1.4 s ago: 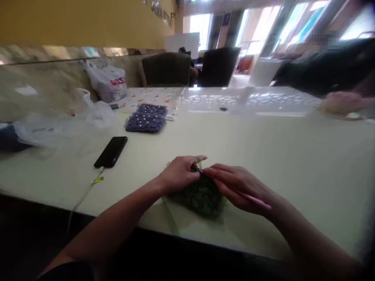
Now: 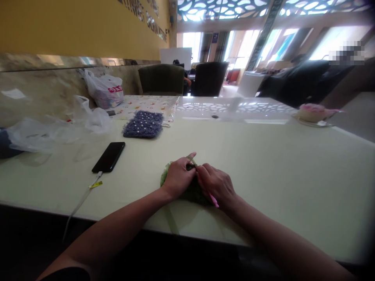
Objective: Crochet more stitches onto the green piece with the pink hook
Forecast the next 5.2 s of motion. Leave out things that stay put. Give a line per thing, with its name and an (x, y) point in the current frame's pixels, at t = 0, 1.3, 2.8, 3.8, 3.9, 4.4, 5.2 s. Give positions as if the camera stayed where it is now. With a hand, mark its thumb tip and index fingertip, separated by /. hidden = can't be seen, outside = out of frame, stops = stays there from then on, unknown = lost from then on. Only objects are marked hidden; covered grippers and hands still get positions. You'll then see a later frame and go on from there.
green crocheted piece: (190, 191) (197, 192) (197, 192) (201, 189) (199, 190) (198, 194) (200, 191)
pink crochet hook: (206, 187) (231, 174) (229, 183) (230, 177) (231, 175) (234, 177) (221, 188)
left hand: (197, 169)/(200, 167) (193, 173)/(203, 167) (195, 170)/(205, 152) (201, 171)/(207, 167) (199, 171)/(206, 163) (194, 170)/(205, 158) (192, 167)/(203, 154)
right hand: (201, 172)/(200, 178) (215, 171)/(209, 176) (212, 175)/(207, 173) (214, 169)/(206, 165) (215, 170)/(207, 166) (218, 173)/(204, 170) (208, 174)/(202, 176)

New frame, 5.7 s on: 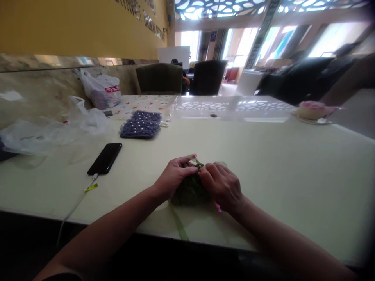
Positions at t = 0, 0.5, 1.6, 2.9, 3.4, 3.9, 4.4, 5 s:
green crocheted piece: (192, 190) (194, 189) (199, 195) (194, 198) (194, 200) (197, 202) (201, 193) (198, 194)
pink crochet hook: (208, 184) (227, 180) (220, 179) (228, 187) (234, 180) (229, 181) (231, 176) (224, 179)
left hand: (200, 168)/(200, 155) (192, 169)/(199, 156) (201, 169)/(196, 146) (190, 171)/(198, 147) (191, 176)/(204, 152) (197, 179)/(206, 159) (196, 161)/(202, 159) (192, 153)/(200, 166)
right hand: (204, 173)/(202, 178) (211, 176)/(204, 176) (205, 174)/(202, 172) (211, 179)/(206, 179) (215, 175)/(210, 178) (213, 176)/(209, 178) (215, 167)/(210, 164) (210, 171)/(204, 166)

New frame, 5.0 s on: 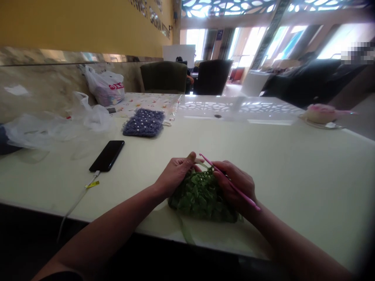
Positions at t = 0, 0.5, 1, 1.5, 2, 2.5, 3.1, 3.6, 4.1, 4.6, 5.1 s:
green crocheted piece: (202, 196) (202, 195) (201, 196) (202, 201) (200, 203) (198, 198) (200, 199) (199, 201) (196, 197) (192, 195) (196, 196)
pink crochet hook: (230, 182) (230, 182) (228, 184) (226, 185) (233, 187) (228, 187) (225, 186) (231, 190) (221, 196) (210, 189) (229, 189)
left hand: (196, 153)/(204, 167) (195, 150)/(202, 156) (193, 149)/(206, 157) (211, 182)/(212, 176) (198, 182)/(204, 184) (200, 176)/(207, 164) (207, 182)/(210, 173) (196, 180)/(199, 183) (195, 174)/(201, 174) (207, 175)/(206, 171) (196, 174)/(203, 163)
right hand: (215, 173)/(209, 167) (215, 173)/(209, 167) (212, 175)/(207, 169) (211, 177)/(206, 171) (216, 182)/(203, 181) (213, 176)/(201, 167) (210, 178)/(202, 166) (216, 184)/(199, 179) (207, 181)/(203, 182) (206, 177)/(202, 178) (213, 180)/(206, 178)

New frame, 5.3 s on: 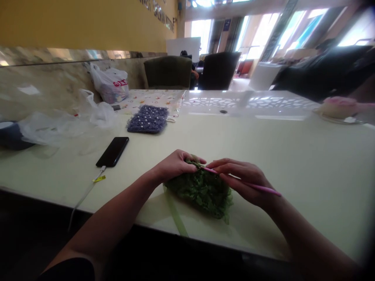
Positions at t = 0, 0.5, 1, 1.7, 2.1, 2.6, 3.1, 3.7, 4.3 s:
green crocheted piece: (199, 193) (204, 191) (205, 192) (201, 197) (203, 201) (209, 203) (208, 189) (203, 195) (202, 189)
pink crochet hook: (240, 180) (233, 183) (220, 184) (245, 187) (243, 189) (233, 184) (244, 177) (243, 181) (217, 182)
left hand: (197, 171)/(207, 164) (208, 173)/(208, 169) (210, 170)/(212, 157) (196, 172)/(211, 159) (195, 172)/(213, 158) (209, 180)/(217, 172) (204, 171)/(214, 166) (196, 169)/(210, 156) (207, 167)/(207, 148)
right hand: (222, 176)/(213, 176) (215, 173)/(209, 168) (214, 170)/(210, 166) (226, 176)/(218, 177) (221, 178)/(214, 176) (214, 173)/(211, 167) (226, 167)/(215, 166) (226, 175)/(209, 171) (214, 170)/(210, 174)

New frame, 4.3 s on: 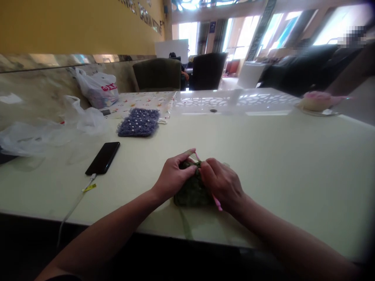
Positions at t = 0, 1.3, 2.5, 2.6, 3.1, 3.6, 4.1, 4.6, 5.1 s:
green crocheted piece: (194, 190) (199, 189) (189, 196) (188, 194) (199, 198) (198, 198) (199, 194) (198, 198) (200, 199)
pink crochet hook: (208, 181) (226, 170) (230, 188) (233, 184) (225, 180) (223, 180) (222, 180) (220, 183) (225, 182)
left hand: (198, 167)/(197, 148) (196, 164)/(198, 148) (185, 169)/(199, 150) (185, 169)/(198, 152) (203, 170)/(210, 164) (193, 153)/(199, 155) (194, 152)/(204, 162) (204, 180)/(210, 173) (193, 177)/(201, 172)
right hand: (204, 169)/(201, 174) (209, 164)/(206, 166) (211, 178)/(206, 180) (215, 177)/(211, 182) (208, 168)/(203, 164) (207, 170)/(203, 165) (208, 170)/(202, 165) (205, 175)/(197, 168) (209, 177)/(193, 176)

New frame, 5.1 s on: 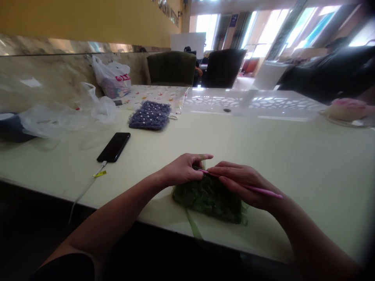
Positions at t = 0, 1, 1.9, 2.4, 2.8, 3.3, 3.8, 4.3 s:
green crocheted piece: (209, 198) (199, 188) (207, 190) (210, 189) (208, 192) (204, 193) (212, 203) (214, 195)
pink crochet hook: (241, 184) (212, 183) (245, 174) (236, 179) (224, 183) (242, 189) (237, 186) (245, 182)
left hand: (204, 176)/(212, 172) (203, 165)/(204, 167) (202, 169)/(211, 160) (212, 172)/(211, 166) (214, 170)/(213, 148) (202, 168)/(214, 149) (212, 178)/(219, 168) (211, 169)/(221, 164)
right hand: (222, 178)/(206, 175) (208, 169)/(207, 174) (227, 169)/(222, 174) (218, 171)/(213, 170) (218, 169)/(213, 169) (222, 177)/(217, 176) (218, 175)/(214, 170) (227, 169)/(216, 165)

